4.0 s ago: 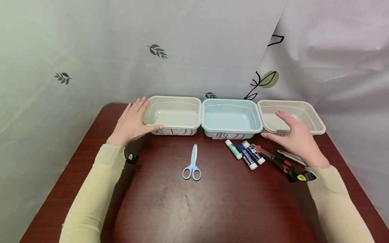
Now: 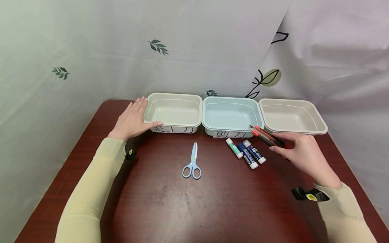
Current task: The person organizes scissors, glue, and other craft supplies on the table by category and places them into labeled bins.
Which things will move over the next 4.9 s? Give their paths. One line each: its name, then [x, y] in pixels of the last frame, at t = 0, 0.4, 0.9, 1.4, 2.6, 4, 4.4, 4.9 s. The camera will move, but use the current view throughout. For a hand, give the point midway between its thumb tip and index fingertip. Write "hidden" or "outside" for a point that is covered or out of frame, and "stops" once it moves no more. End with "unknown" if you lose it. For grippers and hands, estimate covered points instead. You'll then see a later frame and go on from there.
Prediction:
red and black utility knife: [270, 139] [252, 129] [230, 119] [203, 103] [179, 108] [178, 116] stops
right hand: [271, 142] [254, 132] [230, 122] [202, 105] [175, 108] [182, 91] [192, 98] [205, 113]

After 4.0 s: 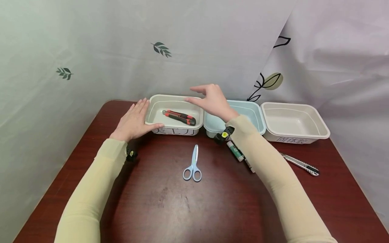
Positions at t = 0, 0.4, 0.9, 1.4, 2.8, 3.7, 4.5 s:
right hand: [184, 93] [194, 100] [207, 115] [223, 124] [270, 137] [295, 152] [302, 164]

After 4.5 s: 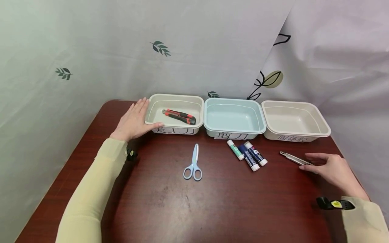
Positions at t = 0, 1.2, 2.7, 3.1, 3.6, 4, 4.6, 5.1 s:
slim silver utility knife: [300, 161] [298, 160] [268, 146] [250, 143] [232, 140] [222, 128] [207, 104] [189, 98]
right hand: [303, 162] [302, 165] [271, 151] [253, 147] [233, 143] [223, 131] [209, 108] [190, 101]

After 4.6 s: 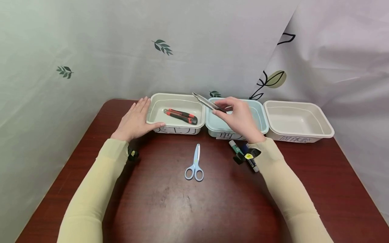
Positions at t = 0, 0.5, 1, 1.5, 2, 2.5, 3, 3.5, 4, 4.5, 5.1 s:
slim silver utility knife: [210, 105] [192, 98] [177, 101] [176, 113] [176, 116] [175, 121] stops
right hand: [211, 108] [192, 100] [179, 103] [176, 116] [175, 117] [172, 106] [175, 100] [183, 97] [193, 98] [196, 118] [197, 143]

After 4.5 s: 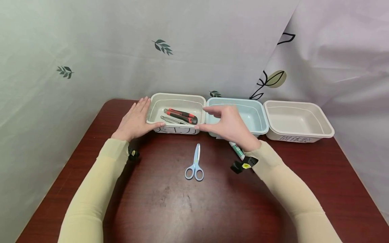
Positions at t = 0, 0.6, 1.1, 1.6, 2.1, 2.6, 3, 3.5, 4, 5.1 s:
light blue scissors: [196, 165] [196, 165] [196, 165] [196, 164] [198, 162] [199, 162] [199, 162] [199, 161] [202, 151] [237, 124]
right hand: [196, 118] [197, 143] [194, 157] [189, 163] [188, 167] [201, 167] [204, 166] [204, 167] [208, 157] [244, 130]

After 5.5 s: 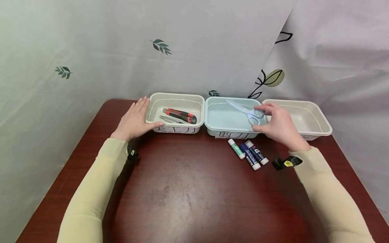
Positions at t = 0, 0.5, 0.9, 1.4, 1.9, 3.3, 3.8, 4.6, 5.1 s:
light blue scissors: [247, 112] [240, 108] [233, 117] [231, 119] stops
right hand: [253, 117] [247, 111] [238, 117] [236, 116] [239, 108] [256, 117] [257, 130] [254, 147] [256, 152]

